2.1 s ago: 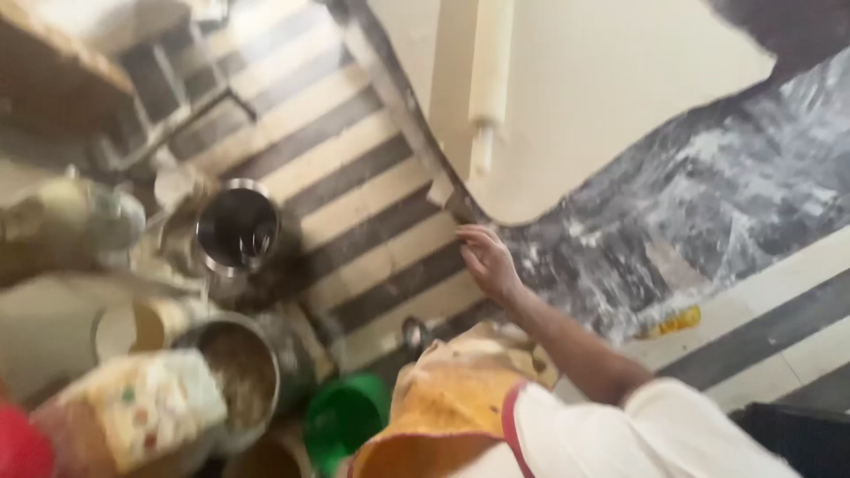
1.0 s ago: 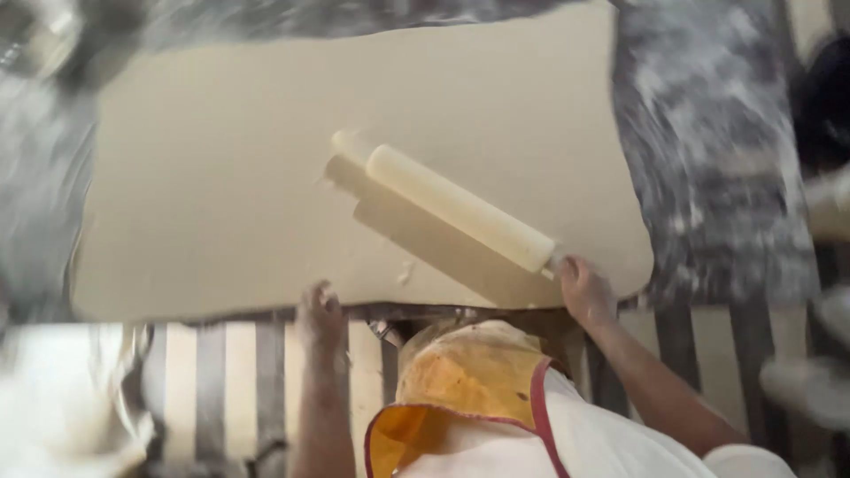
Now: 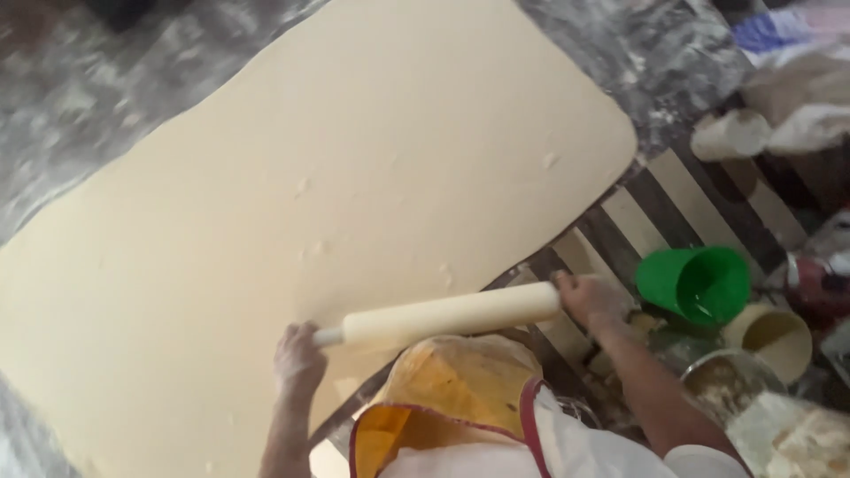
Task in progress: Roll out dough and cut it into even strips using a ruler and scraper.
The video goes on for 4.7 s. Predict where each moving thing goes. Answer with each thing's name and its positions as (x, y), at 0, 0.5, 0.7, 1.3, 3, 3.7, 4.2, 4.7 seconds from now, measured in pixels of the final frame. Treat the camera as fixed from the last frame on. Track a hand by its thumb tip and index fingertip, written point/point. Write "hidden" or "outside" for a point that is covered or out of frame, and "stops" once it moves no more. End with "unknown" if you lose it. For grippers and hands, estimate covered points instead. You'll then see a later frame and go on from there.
white rolling pin: (452, 315) (410, 159) (402, 10) (455, 186) (255, 115) (420, 338) (262, 204) (246, 198)
left hand: (310, 343)/(316, 330) (251, 178)/(255, 165) (237, 75)/(230, 49) (330, 263)/(326, 248) (217, 230)/(192, 209) (382, 407)/(372, 394) (229, 294)/(207, 283) (225, 289)/(227, 285)
right hand: (560, 268)/(574, 284) (541, 147)/(547, 157) outside (592, 129)/(594, 143) outside/(433, 5) (529, 197)/(539, 196) (390, 57)/(399, 65) (391, 45)/(400, 51)

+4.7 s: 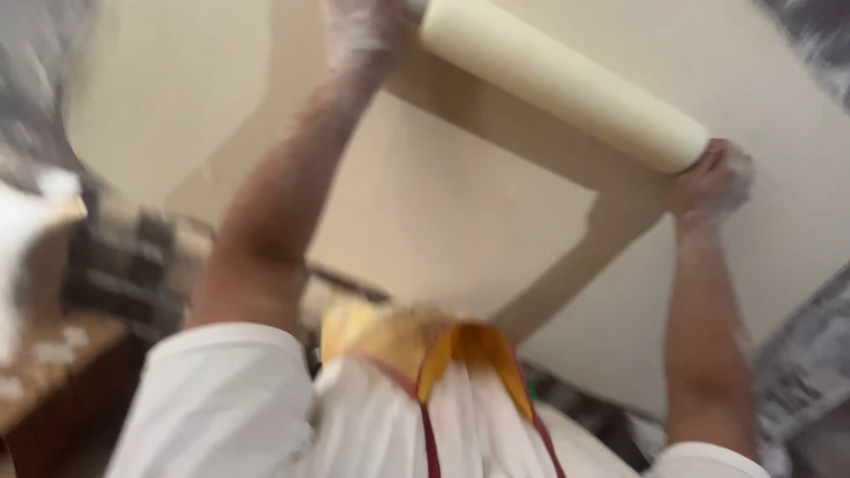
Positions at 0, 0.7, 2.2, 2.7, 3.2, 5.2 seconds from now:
white rolling pin: (563, 80) (472, 274) (469, 275) (348, 157) (268, 109) outside
left hand: (377, 45)/(380, 42) (326, 312)/(326, 294) (336, 343)/(336, 333) (241, 274)/(245, 271) (153, 212)/(154, 219) unknown
right hand: (713, 149)/(702, 156) (597, 221)/(597, 228) (587, 177)/(598, 190) outside (386, 10)/(403, 19) (739, 80)/(739, 78)

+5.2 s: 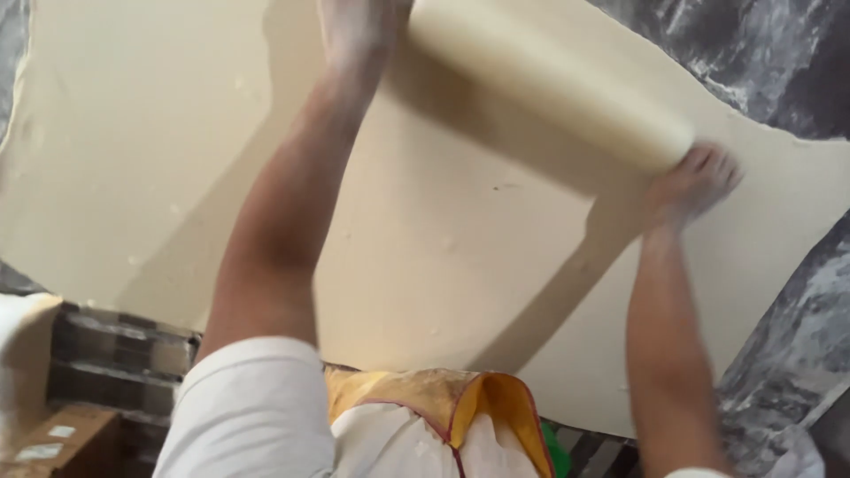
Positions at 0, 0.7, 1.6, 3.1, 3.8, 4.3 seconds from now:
white rolling pin: (550, 80) (429, 319) outside outside (371, 262) (343, 11)
right hand: (695, 150)/(695, 146) (566, 249)/(572, 257) outside unknown

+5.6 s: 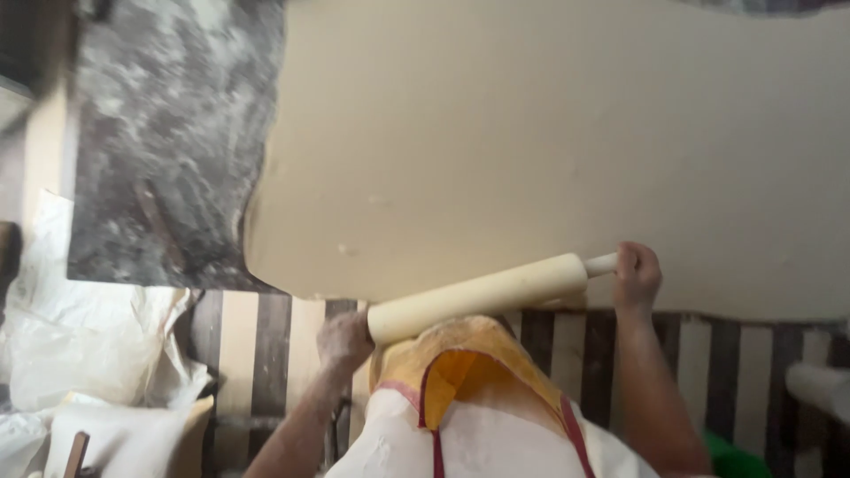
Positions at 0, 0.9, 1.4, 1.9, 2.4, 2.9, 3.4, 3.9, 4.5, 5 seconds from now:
white rolling pin: (477, 299) (135, 108) (104, 81) stops
large dough sheet: (558, 153) (564, 140) (500, 145) (465, 156) (557, 135) (555, 120) (532, 105) stops
left hand: (374, 335)/(372, 323) (149, 241)/(132, 242) unknown
right hand: (618, 247)/(624, 248) (613, 225)/(629, 245) (608, 259)/(602, 256) (537, 258)/(537, 255) (462, 243)/(459, 238) (456, 246)/(450, 242) (408, 186)/(434, 147) (338, 156)/(352, 117) (332, 152)/(347, 112) (363, 121)/(367, 115)

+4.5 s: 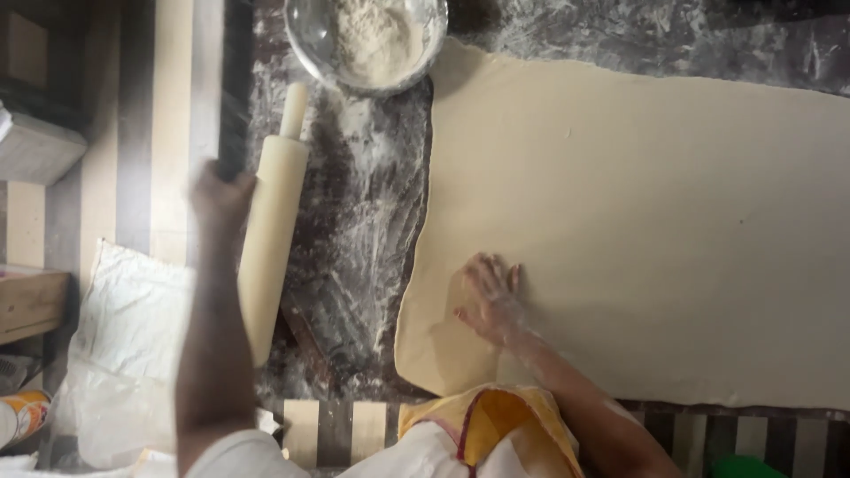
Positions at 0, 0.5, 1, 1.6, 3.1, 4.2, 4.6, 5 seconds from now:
long dark ruler: (235, 73) (594, 238) (814, 379) outside outside outside outside outside
metal dough scraper: (327, 339) (327, 339) (284, 324) (699, 316) (805, 428) (808, 444) (817, 445) outside
left hand: (256, 178)/(238, 169) (426, 365)/(411, 348) (291, 361)/(259, 349) (694, 364)/(695, 342) (824, 471)/(815, 438) outside/(817, 463) outside/(826, 456) outside
right hand: (455, 311)/(467, 267) (521, 329)/(515, 309) (637, 411)/(630, 384) outside outside outside outside outside

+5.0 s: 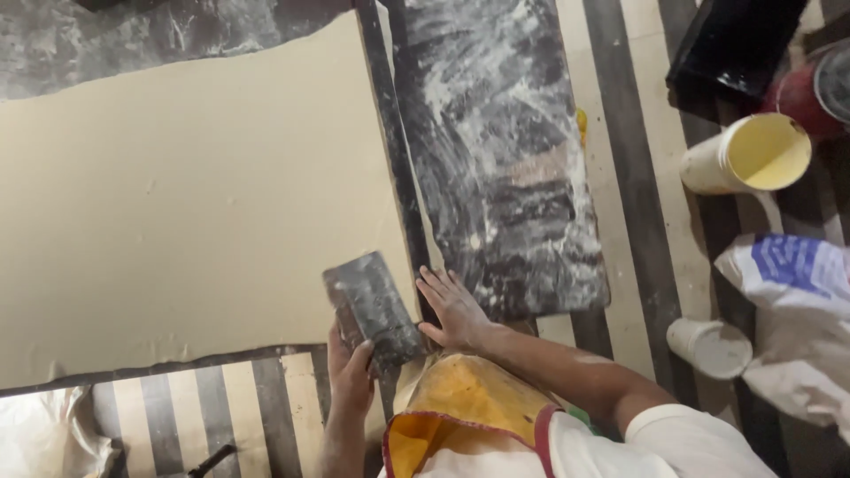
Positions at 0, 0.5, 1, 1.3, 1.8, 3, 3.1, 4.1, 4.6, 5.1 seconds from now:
long dark ruler: (396, 153) (421, 137) (421, 137) (421, 137) (421, 137) (421, 137) (421, 137) (406, 235) (405, 225) (399, 163)
metal dough scraper: (373, 312) (372, 34) (390, 42) (416, 180) (457, 360) (423, 337) (419, 344) (367, 408) (366, 396) (363, 279)
thin dough strip: hidden hidden hidden (403, 74) (436, 260) (510, 201) (522, 211) (512, 213) stops
left hand: (365, 342)/(340, 307) (381, 64)/(357, 20) (401, 93)/(385, 23) (433, 215)/(412, 166) (474, 416)/(446, 358) (431, 377)/(396, 347) (428, 382)/(391, 353) (371, 446)/(336, 411) (369, 432)/(333, 402) (364, 307)/(326, 276)
right hand: (423, 319)/(419, 279) (434, 310)/(423, 238) (436, 307)/(424, 233) (436, 304)/(430, 247) (448, 300)/(443, 280) (510, 203)/(516, 197) (527, 222)/(530, 214) (425, 329)/(410, 315) (427, 327)/(414, 313) (428, 297)/(418, 231)

